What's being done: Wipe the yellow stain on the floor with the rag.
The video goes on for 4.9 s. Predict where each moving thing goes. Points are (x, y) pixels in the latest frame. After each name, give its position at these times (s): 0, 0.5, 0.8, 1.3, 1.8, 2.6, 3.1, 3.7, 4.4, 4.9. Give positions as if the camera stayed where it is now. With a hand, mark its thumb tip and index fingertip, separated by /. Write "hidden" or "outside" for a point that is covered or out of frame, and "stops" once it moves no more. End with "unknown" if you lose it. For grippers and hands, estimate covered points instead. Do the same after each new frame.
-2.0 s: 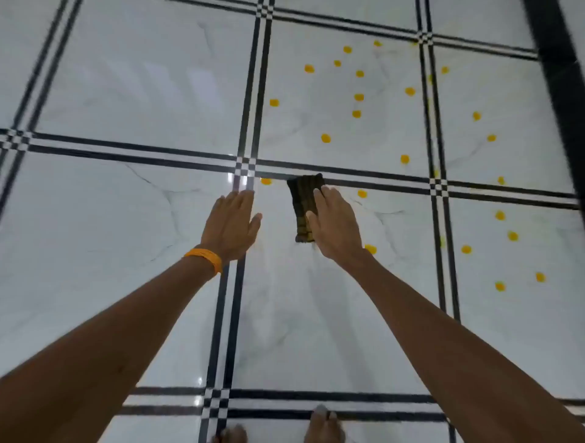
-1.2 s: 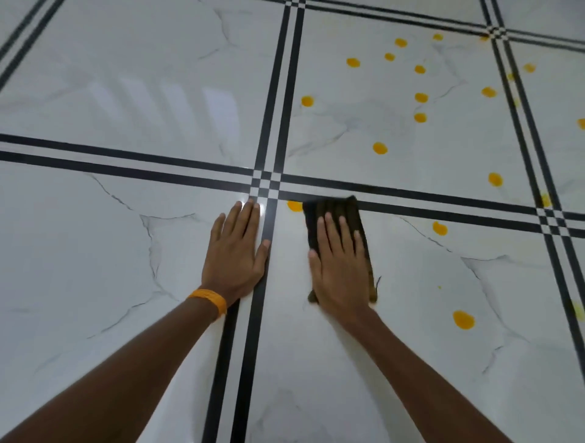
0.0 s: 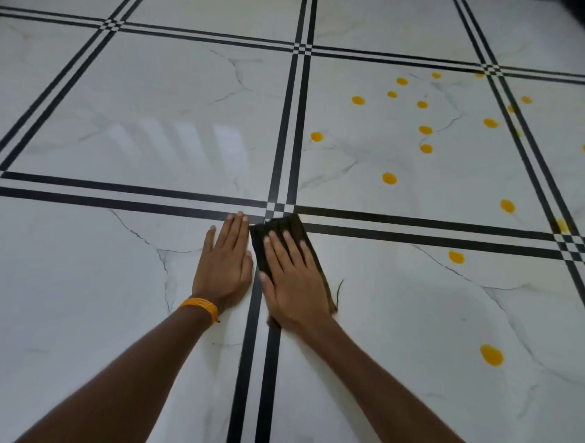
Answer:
dark plaid rag: (291, 269) (358, 319) (455, 282) (463, 320) (535, 339) outside outside outside outside outside
left hand: (248, 251)/(243, 218) (261, 255)/(248, 222) (378, 253)/(362, 218) (378, 253)/(367, 218) (377, 252)/(365, 218) (446, 278)/(430, 242) (448, 275)/(443, 245) (450, 278)/(439, 246) (539, 300)/(527, 263) (534, 295)/(525, 260)
right hand: (264, 271)/(272, 238) (334, 319)/(338, 282) (439, 275)/(450, 250) (443, 313)/(449, 280) (518, 329)/(528, 300) (567, 385)/(582, 354) outside outside outside outside

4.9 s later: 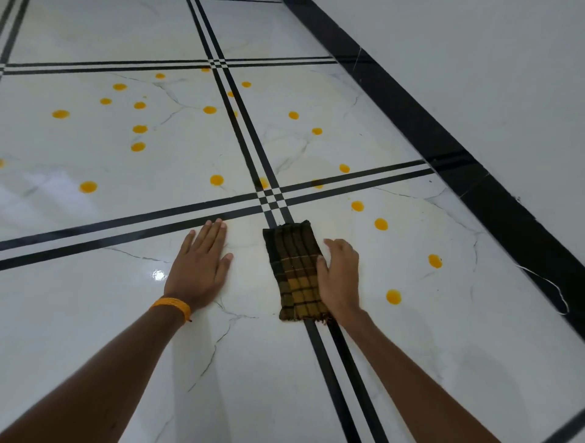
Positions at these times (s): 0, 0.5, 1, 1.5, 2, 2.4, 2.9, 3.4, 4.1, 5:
dark plaid rag: (298, 271) (328, 259) (327, 253) (375, 269) (392, 253) (444, 285) (397, 226) (348, 195) (333, 224) (280, 172)
left hand: (227, 253)/(222, 224) (228, 253)/(221, 224) (230, 254)/(221, 226) (273, 238)/(262, 211) (272, 237)/(262, 210) (273, 237)/(262, 211) (276, 237)/(264, 206) (275, 232)/(253, 202) (269, 227)/(247, 200) (221, 209)/(187, 190)
right hand: (320, 257)/(324, 242) (332, 231)/(336, 225) (324, 244)/(318, 231) (359, 252)/(361, 230) (378, 235)/(394, 219) (432, 264)/(452, 254) (390, 209)/(413, 202) (335, 181)/(352, 169) (310, 215)/(313, 191) (261, 163)/(268, 145)

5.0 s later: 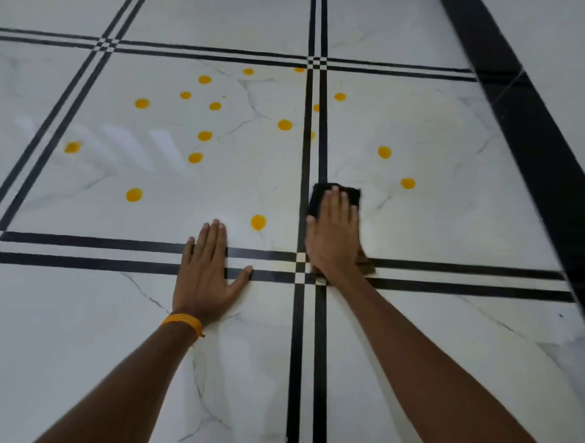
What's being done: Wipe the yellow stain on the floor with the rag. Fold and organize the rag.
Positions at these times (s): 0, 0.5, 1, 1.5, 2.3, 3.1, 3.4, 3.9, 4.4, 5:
dark plaid rag: (336, 232) (275, 224) (280, 260) (317, 289) (405, 239) (349, 230) (360, 229) (366, 253) (374, 254) (364, 203)
left hand: (248, 265)/(222, 228) (248, 264)/(220, 225) (249, 267)/(220, 227) (250, 268)/(224, 228) (307, 221)/(280, 190) (304, 221)/(280, 190) (303, 221)/(279, 190) (320, 230)/(306, 206) (340, 226)/(337, 232) (347, 166)/(352, 173)
right hand: (315, 215)/(334, 192) (250, 214)/(257, 185) (254, 266)/(245, 234) (287, 291)/(280, 256) (382, 235)/(377, 205) (324, 228)/(319, 199) (333, 219)/(337, 190) (361, 236)/(359, 208) (358, 221)/(372, 220) (373, 175)/(364, 175)

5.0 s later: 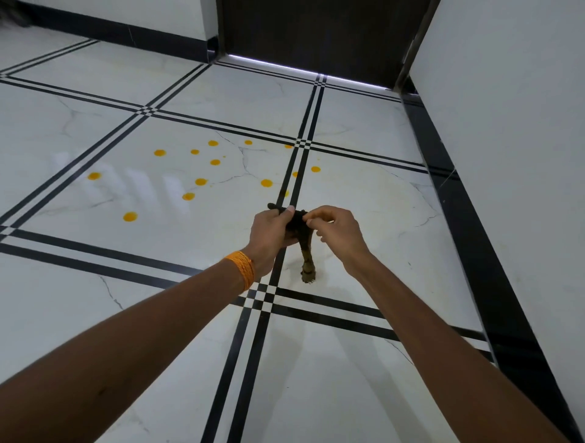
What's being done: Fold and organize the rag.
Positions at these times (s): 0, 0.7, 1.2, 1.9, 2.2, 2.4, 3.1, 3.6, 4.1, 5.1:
dark plaid rag: (303, 239) (283, 248) (309, 207) (286, 233) (292, 224) (291, 224) (301, 221) (295, 209) (302, 225) (301, 206)
left hand: (291, 209)/(297, 217) (288, 204)/(298, 172) (275, 187)/(295, 204) (288, 170)/(298, 196) (268, 197)/(269, 197) (260, 183)/(264, 187) (269, 206)/(264, 184) (260, 165)/(263, 169) (259, 212)/(267, 206) (266, 189)/(266, 200)
right hand: (310, 219)/(303, 217) (291, 210)/(285, 214) (342, 153)/(334, 171) (306, 198)/(287, 205) (322, 208)/(313, 207) (328, 212)/(326, 205) (341, 218)/(337, 196) (344, 186)/(326, 188) (329, 217)/(326, 201) (337, 200)/(340, 199)

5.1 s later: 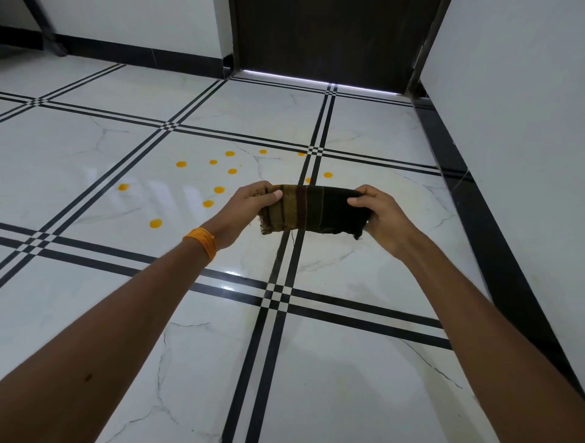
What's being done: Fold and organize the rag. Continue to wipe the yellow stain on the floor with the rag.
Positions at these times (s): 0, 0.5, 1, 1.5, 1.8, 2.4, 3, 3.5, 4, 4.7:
dark plaid rag: (314, 209) (307, 200) (278, 58) hidden hidden outside (111, 215) (120, 218) (174, 201) (106, 200)
left hand: (280, 194)/(280, 204) (282, 211)/(284, 205) (291, 66)/(295, 66) unknown
right hand: (347, 202)/(350, 201) (335, 192)/(333, 184) outside unknown

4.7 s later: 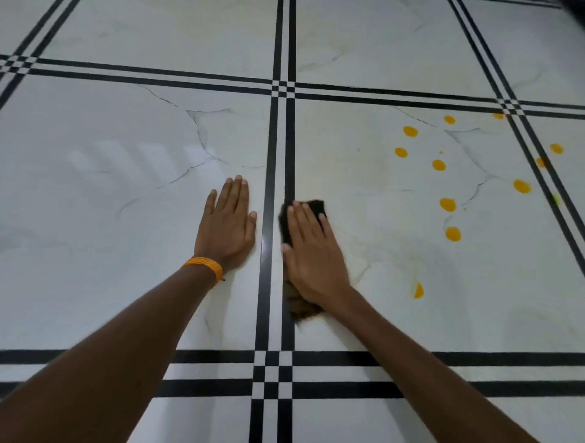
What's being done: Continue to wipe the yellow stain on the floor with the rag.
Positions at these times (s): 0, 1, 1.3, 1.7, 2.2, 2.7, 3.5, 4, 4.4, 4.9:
dark plaid rag: (306, 260) (466, 260) (454, 291) (434, 260) (446, 260) (481, 262) (471, 201) (470, 177) (436, 156) (431, 164)
left hand: (251, 212)/(242, 182) (305, 204)/(286, 172) (347, 200)/(332, 172) (346, 199)/(334, 170) (343, 199)/(333, 170) (346, 194)/(329, 177) (369, 177)/(359, 148) (371, 177)/(357, 149) (365, 148)/(348, 124) (363, 148)/(348, 123)
right hand: (287, 246)/(293, 212) (454, 239)/(472, 218) (436, 271)/(443, 235) (416, 243)/(423, 210) (429, 243)/(435, 212) (460, 244)/(468, 213) (453, 188)/(456, 162) (455, 160)/(458, 139) (422, 141)/(422, 121) (417, 149)/(417, 127)

